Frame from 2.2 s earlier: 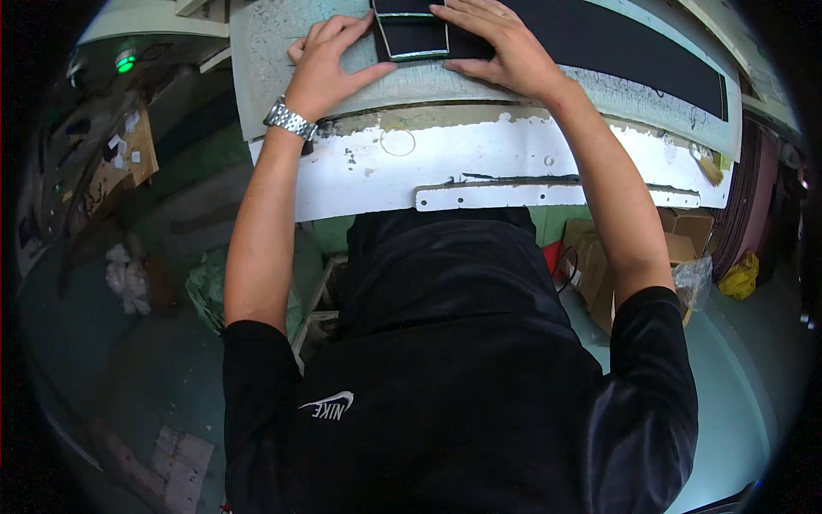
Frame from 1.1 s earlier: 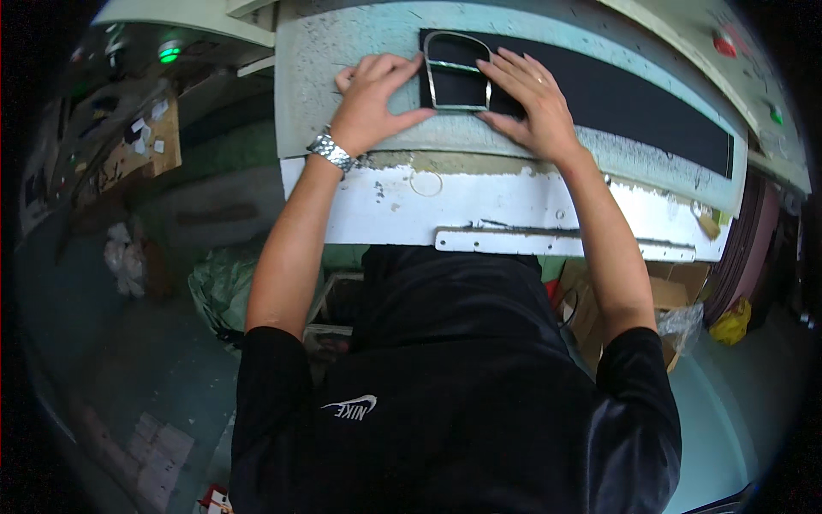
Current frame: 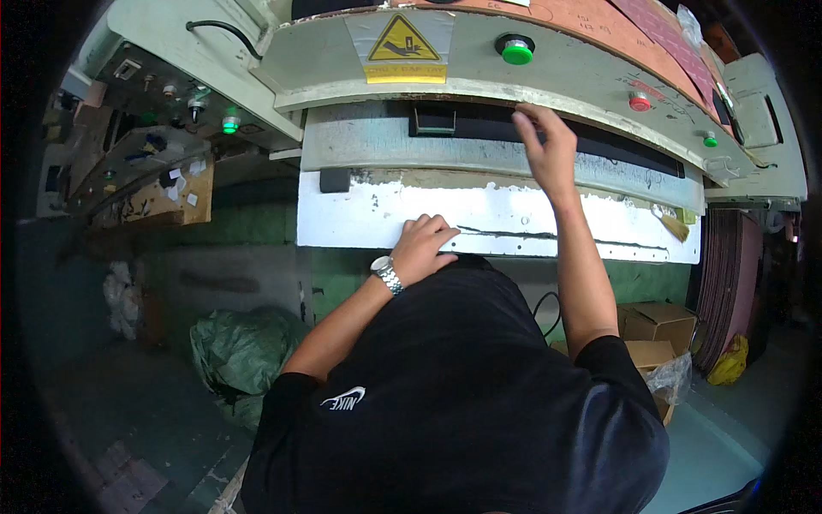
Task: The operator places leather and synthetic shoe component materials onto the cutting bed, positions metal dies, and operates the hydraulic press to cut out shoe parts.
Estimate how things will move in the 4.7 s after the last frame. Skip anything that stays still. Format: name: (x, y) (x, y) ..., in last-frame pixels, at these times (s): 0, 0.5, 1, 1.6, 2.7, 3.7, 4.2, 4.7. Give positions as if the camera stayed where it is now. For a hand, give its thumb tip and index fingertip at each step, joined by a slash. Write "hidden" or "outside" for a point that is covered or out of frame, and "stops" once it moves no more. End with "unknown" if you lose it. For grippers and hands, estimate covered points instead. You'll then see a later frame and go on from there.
arched metal cutting die: (435, 118) (435, 118) (435, 118) (435, 118) (444, 135) stops
sliding press table with cutting board: (507, 181) (503, 178) (493, 173) (509, 180) (510, 215) stops
left hand: (453, 260)/(458, 235) (454, 254)/(458, 235) (461, 255)/(463, 235) (459, 258)/(460, 238) (364, 119)/(360, 114) (201, 29)/(200, 30) (190, 17)/(190, 22) (185, 30)/(189, 32)
right hand: (517, 119)/(520, 109) (519, 197)/(525, 203) (514, 244)/(521, 240) (506, 240)/(520, 237) (451, 167)/(442, 131) (487, 125)/(491, 101) (494, 110)/(499, 88) (499, 28)/outside

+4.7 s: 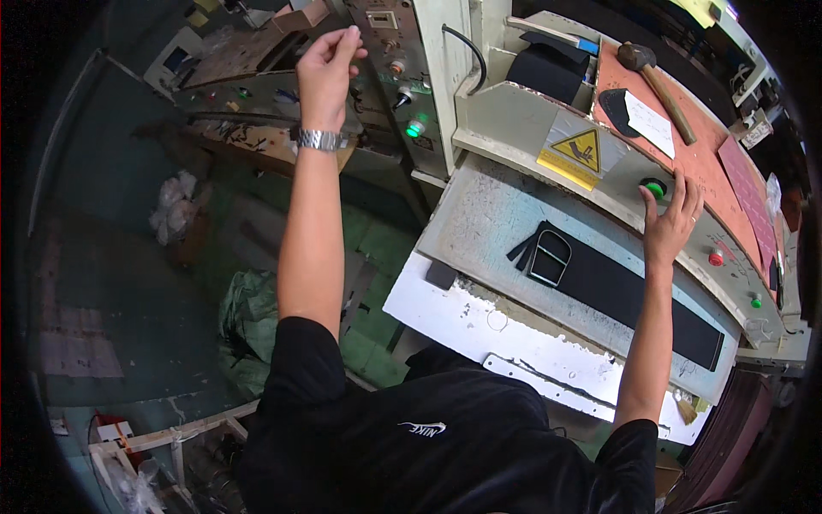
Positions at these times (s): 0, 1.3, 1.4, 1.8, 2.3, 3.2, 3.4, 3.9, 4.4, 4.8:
black-handled screwdriver: hidden hidden hidden (779, 270) (772, 260) (556, 345) (553, 342) (559, 334) (540, 357) (546, 352)
left hand: (358, 35)/(361, 36) (512, 285)/(519, 276) (514, 283)/(519, 272) (520, 283)/(525, 275) (514, 280)/(517, 276) (521, 283)/(526, 276) (523, 283)/(525, 276) (528, 279)/(530, 274) (532, 274)/(533, 269) (527, 282)/(528, 276)
right hand: (646, 190)/(676, 169) (540, 285)/(545, 257) (537, 283)/(543, 255) (708, 217)/(713, 207) (769, 285)/(772, 281) (555, 379)/(563, 369) (550, 370)/(560, 360) (557, 355)/(562, 352) (550, 379)/(557, 368) (548, 307)/(558, 285)

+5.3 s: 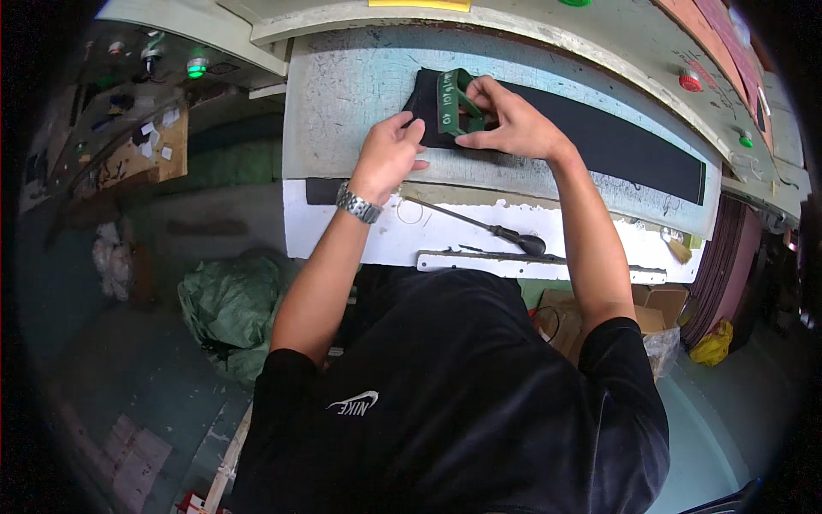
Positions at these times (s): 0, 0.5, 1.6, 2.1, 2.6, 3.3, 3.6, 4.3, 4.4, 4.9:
arched metal cutting die: (462, 103) (547, 116) (552, 111) (540, 119) stops
small knife with white taped handle: hidden hidden hidden hidden hidden (753, 94) (712, 93) (464, 153) (469, 161) (536, 203)
arched black fabric cutout: (432, 118) (440, 118) (438, 115) (437, 131) (405, 120) (405, 120) (417, 116) (420, 122) (421, 122) (391, 123)
left hand: (426, 123)/(414, 119) (438, 135)/(406, 123) (433, 125)/(411, 111) (424, 141)/(413, 113) (390, 122)/(378, 99) (392, 120)/(381, 95) (401, 111)/(392, 94) (403, 119)/(398, 98) (404, 119)/(398, 98) (374, 124)/(370, 103)
right hand: (461, 143)/(468, 104) (532, 144)/(544, 107) (532, 143)/(546, 103) (621, 149)/(633, 137) (673, 252)/(676, 241) (760, 108)/(767, 107) unknown

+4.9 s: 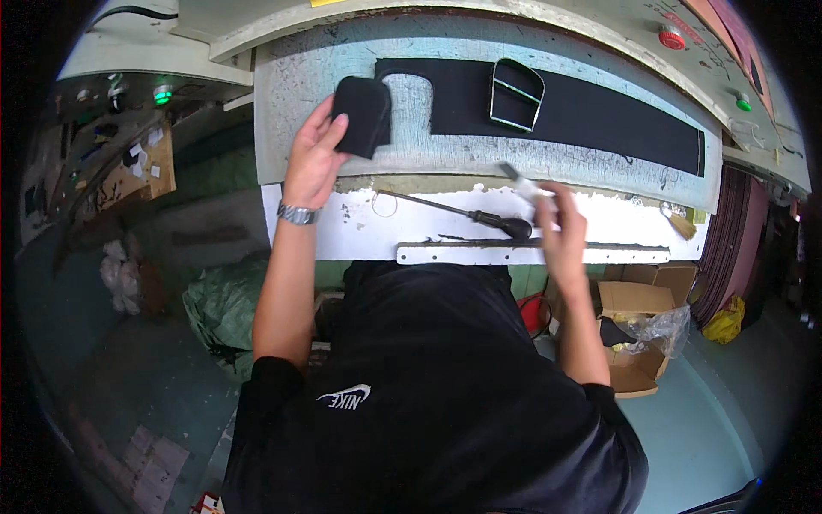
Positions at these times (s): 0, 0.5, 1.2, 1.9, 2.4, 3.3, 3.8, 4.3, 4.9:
arched metal cutting die: (516, 94) (516, 94) (516, 94) (469, 98) (469, 98) (465, 92) stops
small knife with white taped handle: (524, 185) (555, 214) stops
arched black fabric cutout: (361, 116) (324, 131) stops
left hand: (345, 118)/(341, 97) (413, 137)/(414, 73) (433, 139)/(445, 79) (434, 140)/(431, 106) (437, 140)/(436, 100) (429, 134)/(429, 94) (422, 132)/(424, 93) stops
right hand: (539, 204)/(536, 189) (554, 164)/(579, 108) (538, 145)/(539, 74) (490, 139)/(488, 92) (492, 137)/(487, 92) (492, 139)/(492, 85) (493, 141)/(490, 80) unknown

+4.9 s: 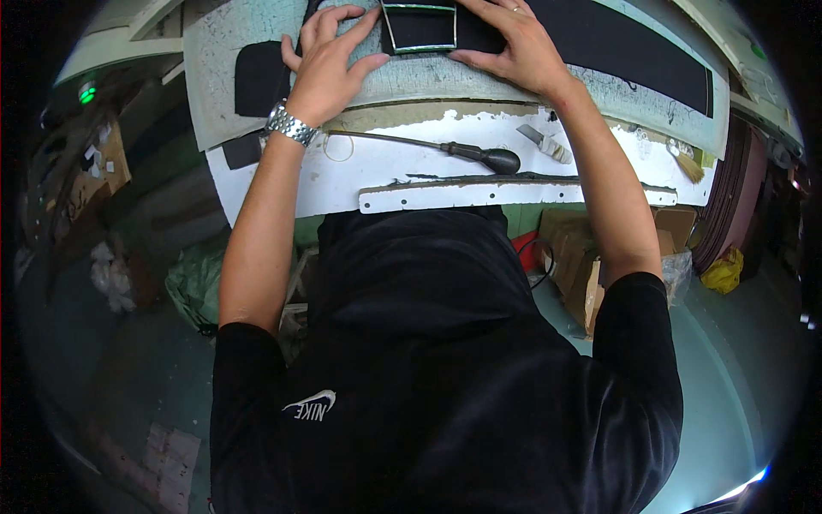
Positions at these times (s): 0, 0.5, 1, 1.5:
sliding press table with cutting board: (466, 104) (466, 104) (466, 104) (488, 102)
left hand: (378, 61)/(376, 18) (387, 65)/(384, 22) (398, 135)/(394, 100) (412, 189)/(412, 170)
right hand: (461, 57)/outside (462, 56)/outside (491, 55)/outside (496, 8)/(504, 5)

